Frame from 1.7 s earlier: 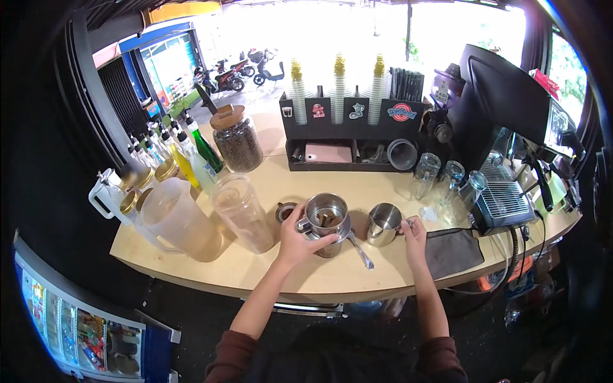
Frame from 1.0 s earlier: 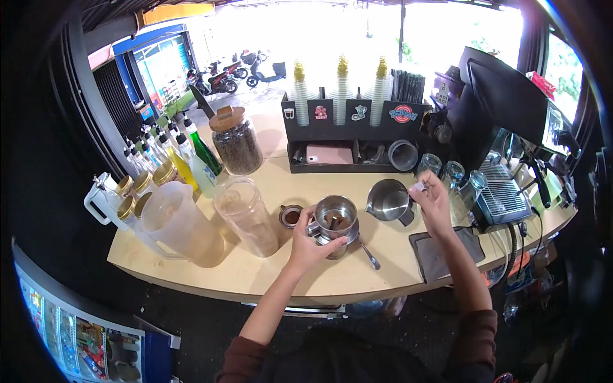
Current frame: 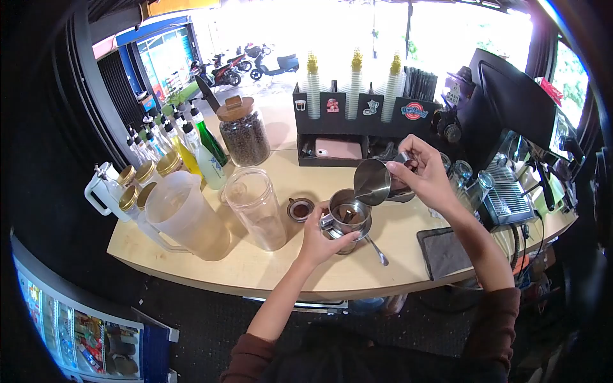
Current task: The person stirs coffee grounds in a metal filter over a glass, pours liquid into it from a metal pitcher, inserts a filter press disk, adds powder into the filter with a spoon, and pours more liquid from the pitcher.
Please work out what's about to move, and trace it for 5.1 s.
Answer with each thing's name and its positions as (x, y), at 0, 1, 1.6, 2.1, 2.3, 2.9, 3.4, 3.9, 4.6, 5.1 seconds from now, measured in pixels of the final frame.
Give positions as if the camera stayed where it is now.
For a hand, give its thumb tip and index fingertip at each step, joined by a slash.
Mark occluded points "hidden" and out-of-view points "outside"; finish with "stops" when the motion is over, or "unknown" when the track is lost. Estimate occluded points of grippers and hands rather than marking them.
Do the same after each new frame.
small steel pitcher: (378, 182) (374, 184) (376, 178) (376, 171) (382, 170) (403, 211) (408, 208) stops
metal spoon: (376, 249) (376, 249) (376, 249) (376, 249) (376, 249) (376, 249) (376, 249) hidden hidden (358, 208)
left hand: (357, 235)/(337, 205) (358, 235)/(337, 205) (359, 235)/(338, 206) (358, 235)/(338, 206) (359, 235)/(337, 205) (359, 235)/(338, 206) (358, 235)/(337, 206) (348, 234)/(323, 191) (354, 229)/(342, 185) (347, 236)/(351, 187)
right hand: (387, 167)/(405, 162) (383, 167)/(400, 163) (385, 163)/(403, 159) (384, 156)/(401, 153) (391, 153)/(406, 153) (418, 198)/(423, 202) (403, 224)/(408, 219) (406, 230)/(406, 223) (377, 212)/(370, 197) (380, 219)/(369, 209)

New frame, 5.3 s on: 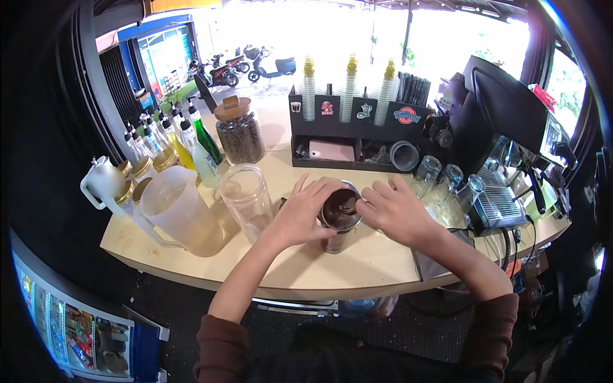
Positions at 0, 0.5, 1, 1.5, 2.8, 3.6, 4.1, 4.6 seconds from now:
metal spoon: (351, 208) (349, 208) (344, 206) hidden (349, 215) (353, 211) (368, 193) (378, 190)
left hand: (333, 233)/(346, 186) (331, 231)/(348, 186) (333, 231)/(345, 185) (333, 232)/(345, 185) (336, 229)/(341, 186) (344, 230)/(339, 185) (338, 219)/(331, 180) (332, 213)/(328, 206)
right hand: (371, 218)/(365, 209) (369, 216)/(369, 212) (363, 216)/(365, 213) (361, 214)/(357, 208) (364, 228)/(363, 219) (376, 215)/(370, 209) (388, 194)/(386, 191) (398, 192)/(396, 188)

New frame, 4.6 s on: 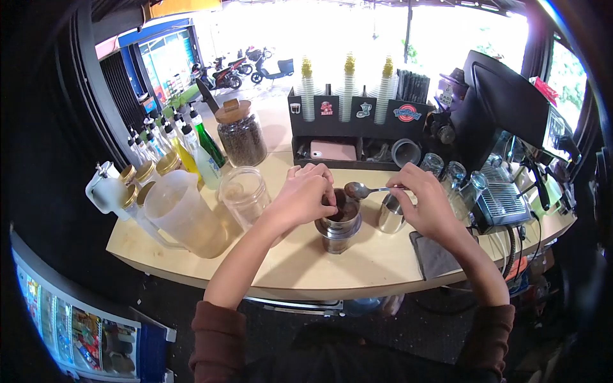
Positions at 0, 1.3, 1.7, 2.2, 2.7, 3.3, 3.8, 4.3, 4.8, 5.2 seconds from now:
metal spoon: (374, 190) (347, 206) (349, 202) (347, 208) (346, 203) (349, 211) (349, 203) (350, 206) hidden hidden
left hand: (331, 213)/(327, 206) (352, 222)/(321, 185) (344, 230)/(329, 186) (342, 231)/(333, 184) (343, 230)/(335, 186) (348, 229)/(335, 185) (341, 227)/(335, 183) (342, 232)/(342, 186) stops
right hand: (396, 191)/(394, 187) (367, 213)/(363, 208) (367, 214)/(361, 209) (367, 223)/(363, 216) (363, 222)/(357, 216) (364, 234)/(360, 224) (365, 224)/(361, 217) (375, 221)/(366, 214) (362, 211)/(363, 209) (362, 213)/(362, 209)

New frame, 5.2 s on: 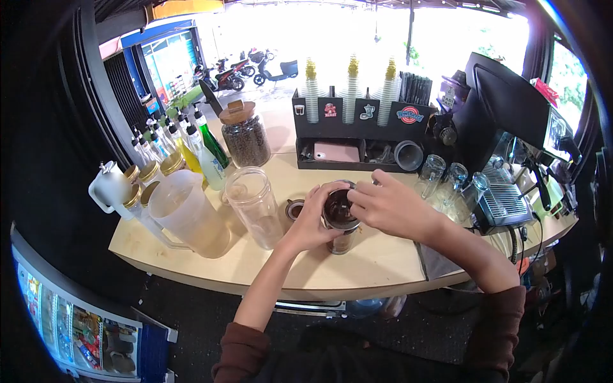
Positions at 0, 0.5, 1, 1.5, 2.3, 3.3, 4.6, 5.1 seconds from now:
metal spoon: hidden hidden hidden (345, 206) (345, 205) (346, 203) (355, 200) (357, 200)
left hand: (344, 232)/(345, 186) (344, 230)/(343, 183) (342, 231)/(344, 186) (342, 231)/(344, 186) (338, 231)/(343, 184) (361, 218)/(335, 183) stops

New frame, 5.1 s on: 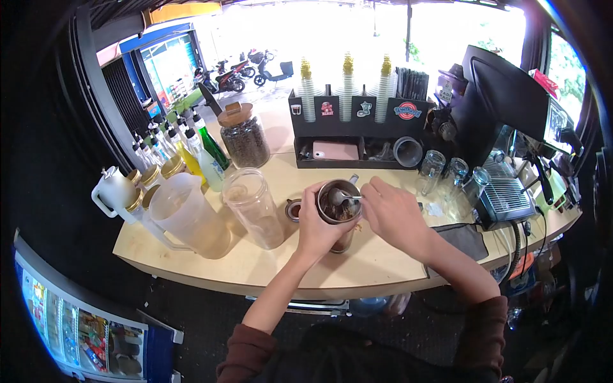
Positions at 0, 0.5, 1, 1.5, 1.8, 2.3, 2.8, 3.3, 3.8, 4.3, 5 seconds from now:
small steel pitcher: (400, 203) (400, 203) (400, 203) (399, 204) (400, 192) (370, 160) (352, 159) (353, 164) (356, 167) (350, 163) (348, 165)
metal spoon: (352, 198) (354, 200) (347, 193) (317, 195) (311, 197) (307, 201) (307, 200) (307, 200) (306, 199) (290, 193) (286, 198)
left hand: (358, 217)/(328, 185) (357, 226)/(330, 190) (347, 202)/(345, 197) (312, 195)/(312, 192) (296, 196)/(299, 194) (296, 202)/(298, 198) (296, 200)/(298, 197) (297, 201)/(299, 196) (295, 200)/(297, 197) (273, 195)/(276, 191) (270, 201)/(274, 197)
right hand: (369, 211)/(366, 196) (364, 198)/(366, 190) (388, 187)/(385, 184) (413, 207)/(412, 211) (415, 190)/(418, 194) (389, 157)/(401, 158) (369, 159)/(383, 155) (369, 163)/(379, 157) (370, 165)/(381, 158) (365, 156)/(379, 152) (361, 157)/(376, 152)

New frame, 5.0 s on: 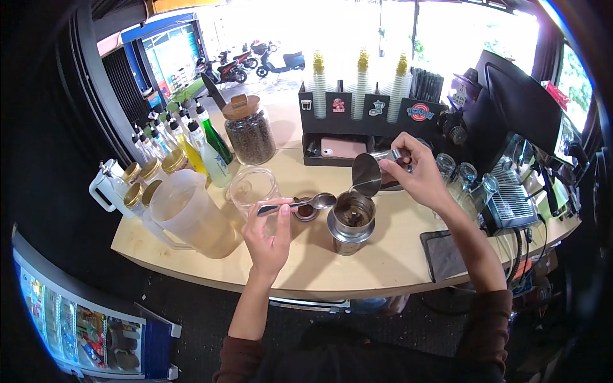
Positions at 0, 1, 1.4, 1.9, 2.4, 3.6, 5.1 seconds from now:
small steel pitcher: (374, 174) (380, 180) (386, 179) (412, 208) (406, 219) (421, 219) (421, 219)
metal spoon: (301, 203) (305, 205) (309, 207) (323, 208) (325, 208) (358, 216) (362, 231)
left hand: (284, 206)/(288, 201) (289, 208)/(292, 202) (292, 209)/(296, 205) (311, 211)/(314, 206) (326, 211)/(330, 204) (367, 229)/(342, 191) (369, 232)/(343, 188)
right hand: (381, 162)/(397, 158) (387, 169)/(399, 164) (396, 165)/(409, 162) (429, 194)/(436, 198) (424, 213)/(426, 215) (370, 233)/(370, 220) (366, 250)/(367, 240)

